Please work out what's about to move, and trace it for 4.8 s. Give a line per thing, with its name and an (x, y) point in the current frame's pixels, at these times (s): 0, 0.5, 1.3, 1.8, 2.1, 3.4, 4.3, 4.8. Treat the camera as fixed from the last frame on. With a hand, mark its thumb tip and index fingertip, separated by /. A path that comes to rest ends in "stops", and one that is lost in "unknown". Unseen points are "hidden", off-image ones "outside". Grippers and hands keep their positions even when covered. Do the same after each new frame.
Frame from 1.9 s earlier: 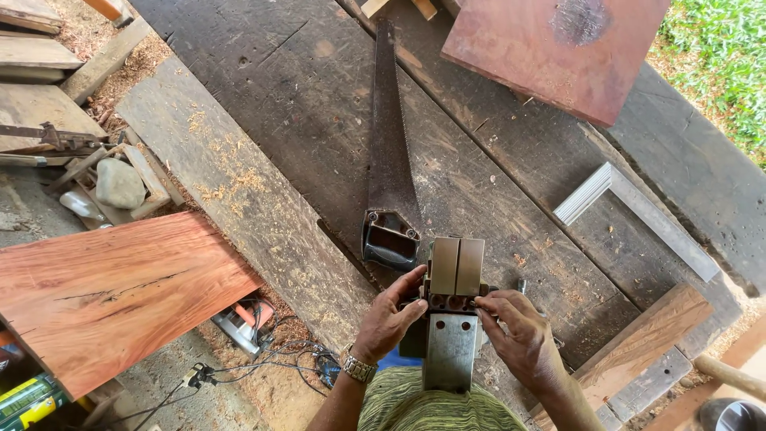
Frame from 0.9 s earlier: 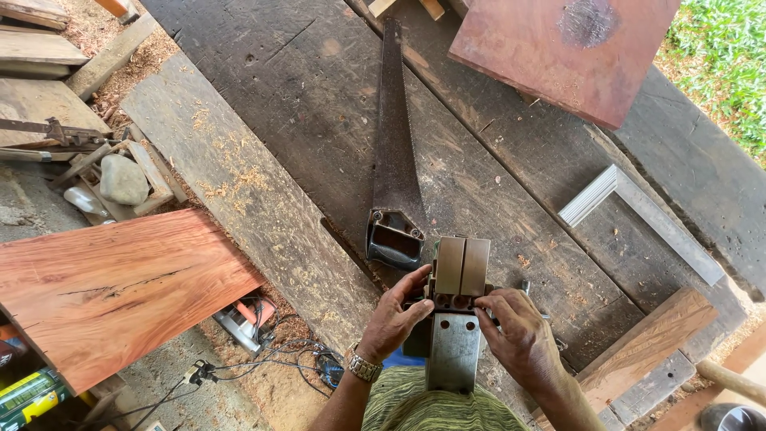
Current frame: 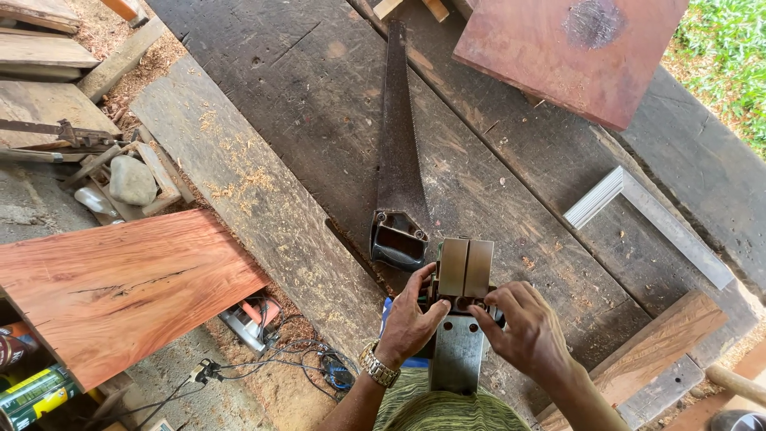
left hand: (447, 303)/(431, 264) (447, 301)/(432, 264) (447, 299)/(434, 261) (445, 299)/(433, 259) (445, 297)/(432, 256) (445, 294)/(429, 251) (443, 284)/(438, 247) (440, 284)/(437, 247)

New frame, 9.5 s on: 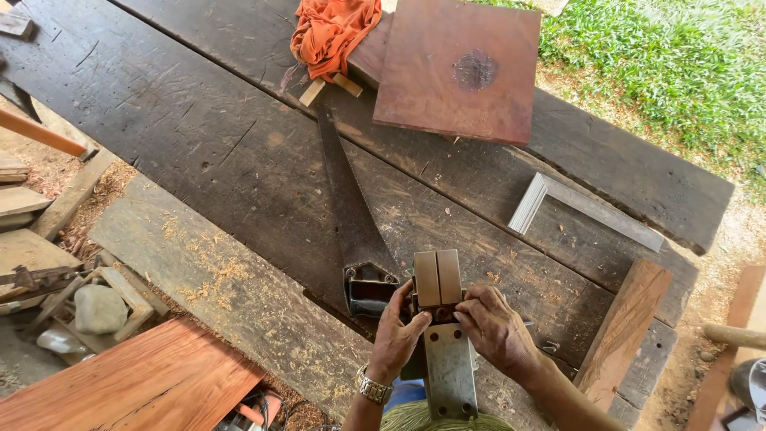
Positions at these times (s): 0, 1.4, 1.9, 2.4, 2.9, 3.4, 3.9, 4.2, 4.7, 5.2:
small metal wrench: (549, 346) hidden hidden (549, 341) (549, 321) (508, 316) (454, 309) (411, 304) (416, 304) hidden
right hand: (458, 319)/(460, 311) (455, 319)/(457, 307) (519, 301)/(518, 298) (555, 340)/(561, 348) (554, 324)/(560, 329) (454, 308)/(440, 292) (443, 304)/(435, 292) (441, 308)/(433, 297) (444, 315)/(439, 304) (432, 312)/(452, 310)

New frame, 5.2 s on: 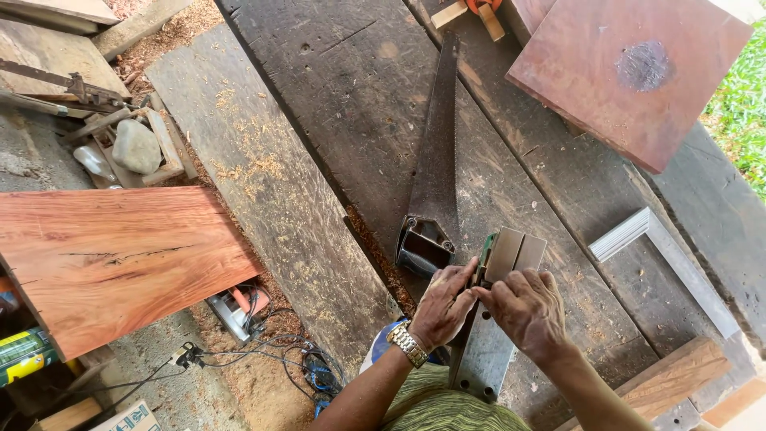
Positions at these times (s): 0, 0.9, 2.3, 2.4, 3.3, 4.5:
hand saw with black handle: (434, 182) (434, 182) (446, 183) (446, 183) (420, 138) (420, 138)
left hand: (473, 292)/(472, 255) (471, 292)/(475, 256) (416, 248)/(394, 247) (414, 247)/(393, 245) (381, 202)/(366, 194) (480, 303)/(484, 265)
right hand: (481, 295)/(502, 303) (484, 300)/(499, 295) (490, 302)/(504, 300) stops

